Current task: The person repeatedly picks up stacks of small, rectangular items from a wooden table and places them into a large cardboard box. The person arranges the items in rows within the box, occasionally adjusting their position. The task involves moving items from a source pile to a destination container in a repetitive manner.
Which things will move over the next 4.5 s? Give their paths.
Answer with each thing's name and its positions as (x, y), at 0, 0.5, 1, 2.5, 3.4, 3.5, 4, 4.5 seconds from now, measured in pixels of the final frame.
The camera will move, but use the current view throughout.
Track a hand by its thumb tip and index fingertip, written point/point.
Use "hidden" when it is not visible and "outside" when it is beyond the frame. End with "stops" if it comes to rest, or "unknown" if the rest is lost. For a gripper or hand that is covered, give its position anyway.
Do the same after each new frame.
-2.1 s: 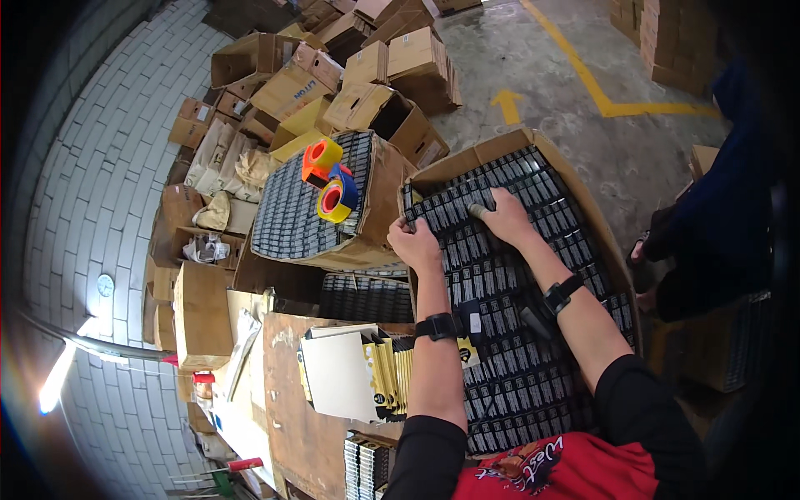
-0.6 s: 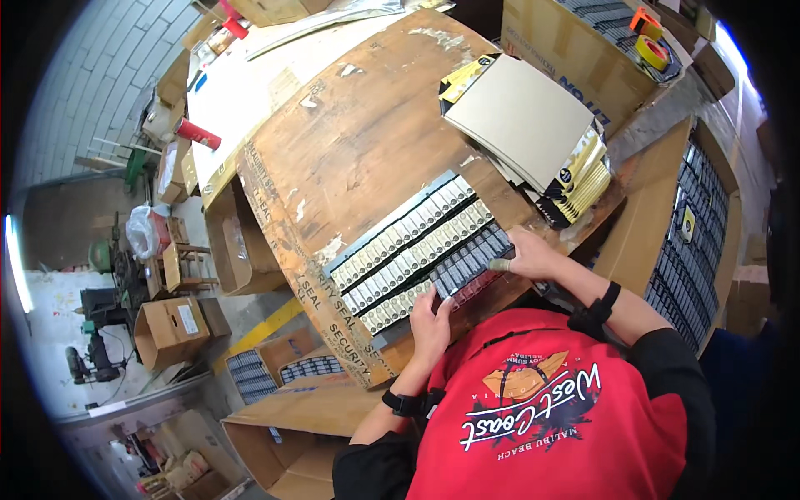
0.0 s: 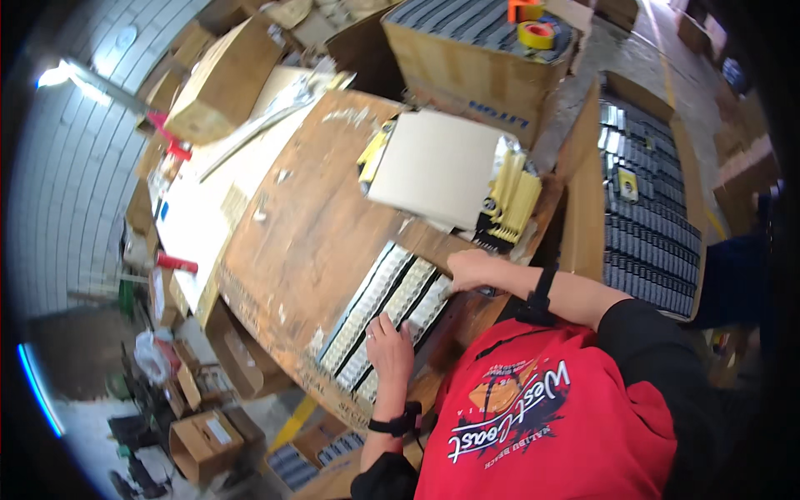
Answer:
grey cardboard sheet: (435, 169) (435, 169) (435, 169) (439, 169) (418, 337) (422, 332) (418, 329) (415, 327)
left hand: (407, 324)/(387, 313) (441, 309)/(430, 276) (341, 379)/(319, 377) (303, 384)/(306, 377) (373, 369)/(362, 368) (372, 366)/(357, 358) (360, 363)/(351, 349) (356, 344)/(355, 342)
right hand: (445, 295)/(461, 275) (670, 123)/(670, 122) (649, 112)/(647, 104) (509, 199)/(491, 190) (421, 275)/(408, 267) (430, 272)/(416, 263) (423, 270)/(408, 262) (399, 274)/(400, 269)

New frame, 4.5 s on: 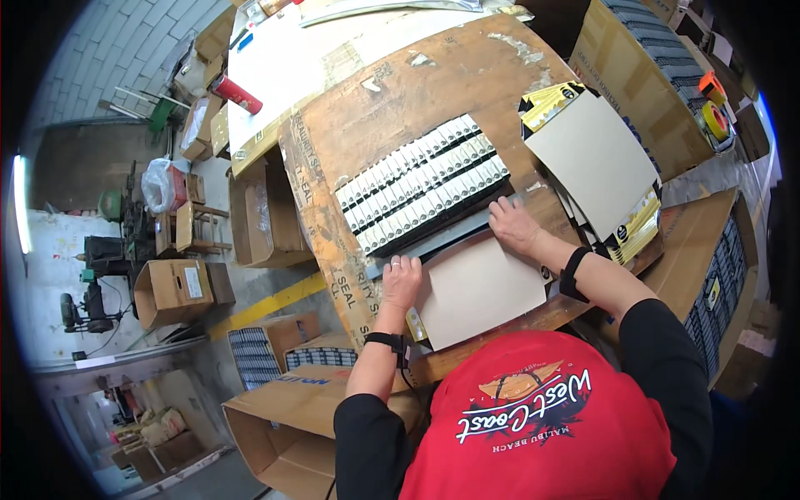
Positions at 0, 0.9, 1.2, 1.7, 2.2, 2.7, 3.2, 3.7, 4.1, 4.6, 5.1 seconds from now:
grey cardboard sheet: (481, 287) (468, 270) (471, 249) (472, 278) stops
stack of small black packs: hidden hidden hidden hidden (323, 388) (331, 387) (304, 399) (219, 422) (432, 288) (411, 268) (417, 268)
left hand: (412, 273)/(412, 270) (439, 325)/(442, 323) (418, 355)/(421, 345) (337, 439)/(344, 443) (335, 408)/(326, 402) (334, 398)/(333, 396) (314, 411)/(305, 413) (222, 445)/(217, 433) (407, 307)/(402, 298) (370, 281)/(374, 280) (393, 232)/(393, 213)
right hand: (499, 228)/(502, 224) (536, 284)/(534, 277) (525, 273)/(530, 262) (322, 425)/(323, 422) (328, 372)/(321, 365) (329, 373)/(329, 369) (299, 383)/(290, 377) (227, 414)/(205, 392) (470, 288)/(462, 262) (436, 254)/(446, 259) (579, 268)/(574, 259)

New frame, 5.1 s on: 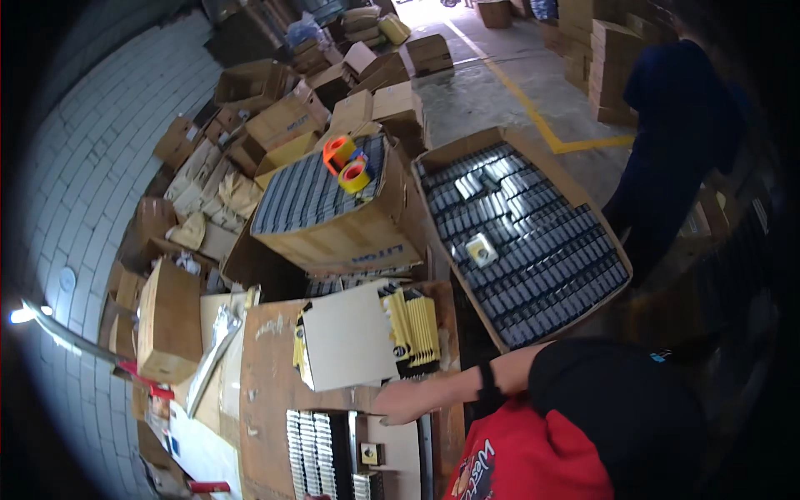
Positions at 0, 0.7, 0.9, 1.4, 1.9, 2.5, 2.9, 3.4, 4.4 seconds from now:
stack of small black packs: hidden (450, 198) (450, 201) (450, 191) (352, 347) (372, 424) (375, 450) (357, 442) (359, 450)
left hand: (321, 499)/(311, 493) (437, 222)/(426, 226) (442, 221)/(430, 229) (434, 203)/(415, 206) (364, 387)/(337, 378) (400, 444)/(382, 437) (396, 473)/(380, 472) (362, 473)/(362, 483) (449, 249)/(436, 250)
right hand: (390, 417)/(388, 413) (482, 193)/(487, 189) (474, 194)/(482, 192) (470, 196)/(479, 187) (396, 339)/(372, 300) (391, 413)/(365, 389) (393, 436)/(384, 422) (363, 423)/(370, 416) (480, 220)/(498, 215)

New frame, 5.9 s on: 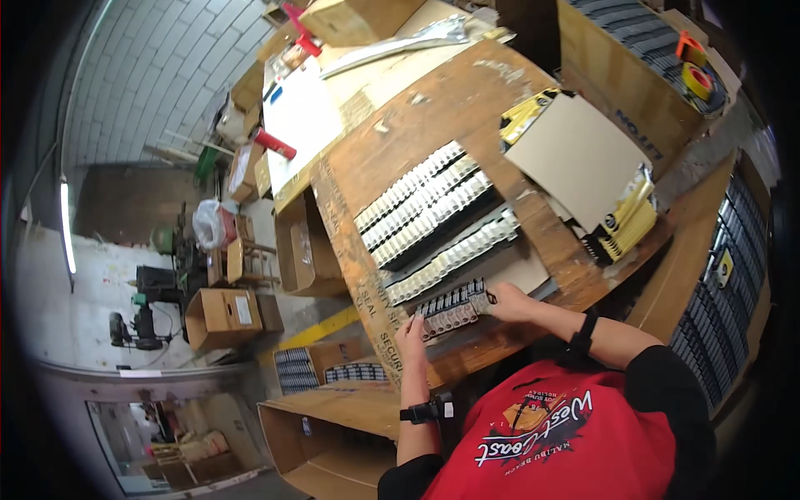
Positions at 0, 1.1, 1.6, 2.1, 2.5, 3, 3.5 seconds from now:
stack of small black packs: (452, 309) hidden hidden hidden hidden (423, 308) (423, 308)
stack of small black packs: hidden (347, 428) (376, 401) (382, 399) (373, 406) (268, 453) (504, 270)
left hand: (421, 316)/(422, 313) (321, 458)/(322, 454) (379, 426)/(375, 419) (387, 413)/(379, 411) (374, 417)/(369, 421) (273, 473)/(278, 470) (477, 300)/(462, 288)
right hand: (480, 306)/(488, 299) (376, 364)/(366, 361) (380, 395)/(373, 388) (379, 389)/(379, 384) (367, 396)/(362, 388) (278, 442)/(266, 424) (528, 270)/(530, 250)

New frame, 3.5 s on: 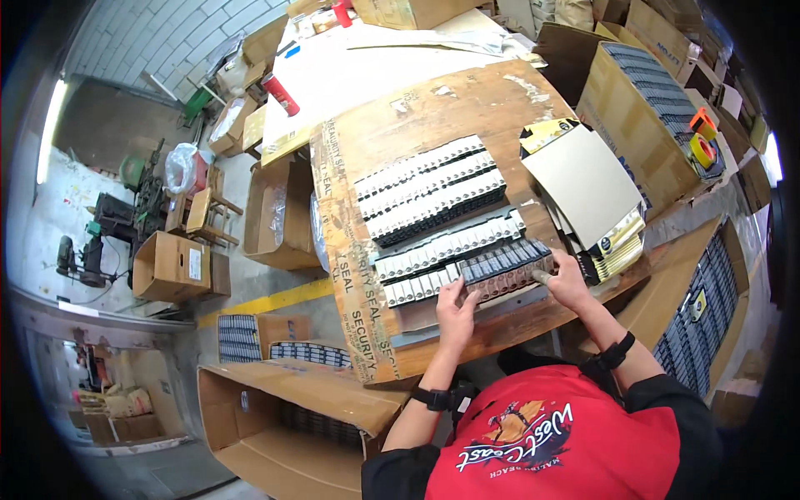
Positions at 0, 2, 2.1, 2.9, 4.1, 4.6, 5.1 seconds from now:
stack of small black packs: hidden (339, 392) (340, 391) (296, 410) (435, 314) (436, 314) (439, 308)
left hand: (474, 292)/(461, 277) (338, 404)/(336, 399) (339, 404)/(338, 400) (299, 417)/(292, 418) (383, 311)/(381, 313) (391, 313)/(386, 308) (400, 296)/(369, 294)
right hand: (532, 272)/(535, 255) (343, 372)/(347, 371) (344, 371)/(348, 370) (291, 393)/(295, 382) (461, 311)/(464, 302) (457, 322)/(461, 304) (447, 312)/(465, 306)

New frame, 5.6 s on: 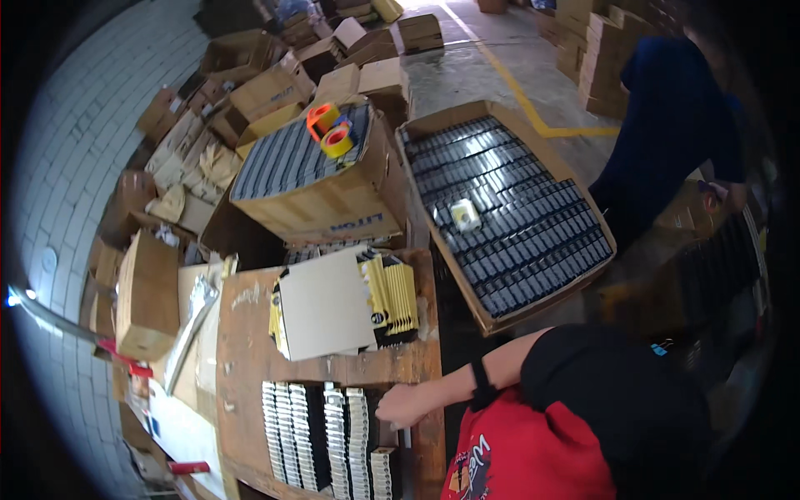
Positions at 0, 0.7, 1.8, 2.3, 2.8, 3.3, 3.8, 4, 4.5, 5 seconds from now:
grey cardboard sheet: hidden hidden hidden hidden hidden hidden (366, 447) (300, 446) hidden hidden
stack of small black packs: (339, 472) (339, 472) (339, 472) (339, 472) (339, 472) (339, 472) (342, 479) (275, 476) (270, 464) (270, 464)
stack of small black packs: (334, 415) (334, 415) (334, 415) (334, 415) (334, 415) (334, 415) (332, 417) (266, 412) (255, 407) (255, 407)
stack of small black packs: (359, 472) (359, 472) (359, 472) (359, 472) (359, 472) (359, 472) (367, 483) (299, 481) (286, 471) (286, 471)
stack of small black packs: (358, 417) (358, 417) (358, 417) (358, 417) (358, 417) (358, 417) (360, 420) (291, 415) (268, 409) (268, 409)
stack of small black packs: (382, 474) (382, 474) (382, 474) (382, 474) (382, 474) (382, 474) (390, 486) (322, 487) (295, 479) (295, 479)
stack of small black packs: hidden (454, 209) (456, 187) (381, 411) (389, 424) (381, 430) (384, 425) (316, 423) (285, 415) (285, 415)
left hand: (335, 484)/(327, 485) (430, 232)/(424, 231) (438, 197)/(412, 196) (403, 446)/(374, 444) (389, 444)/(386, 452) (391, 433)/(362, 426) outside/(376, 498) outside/(307, 496) outside (340, 492)/(344, 484)
right hand: (397, 427)/(398, 414) (470, 220)/(454, 187) (491, 182)/(491, 163) (402, 392)/(375, 369) (387, 392)/(388, 380) (365, 415)/(341, 398) (350, 393)/(341, 386) (287, 388)/(282, 380) (312, 358)/(298, 348) (398, 311)/(393, 312)

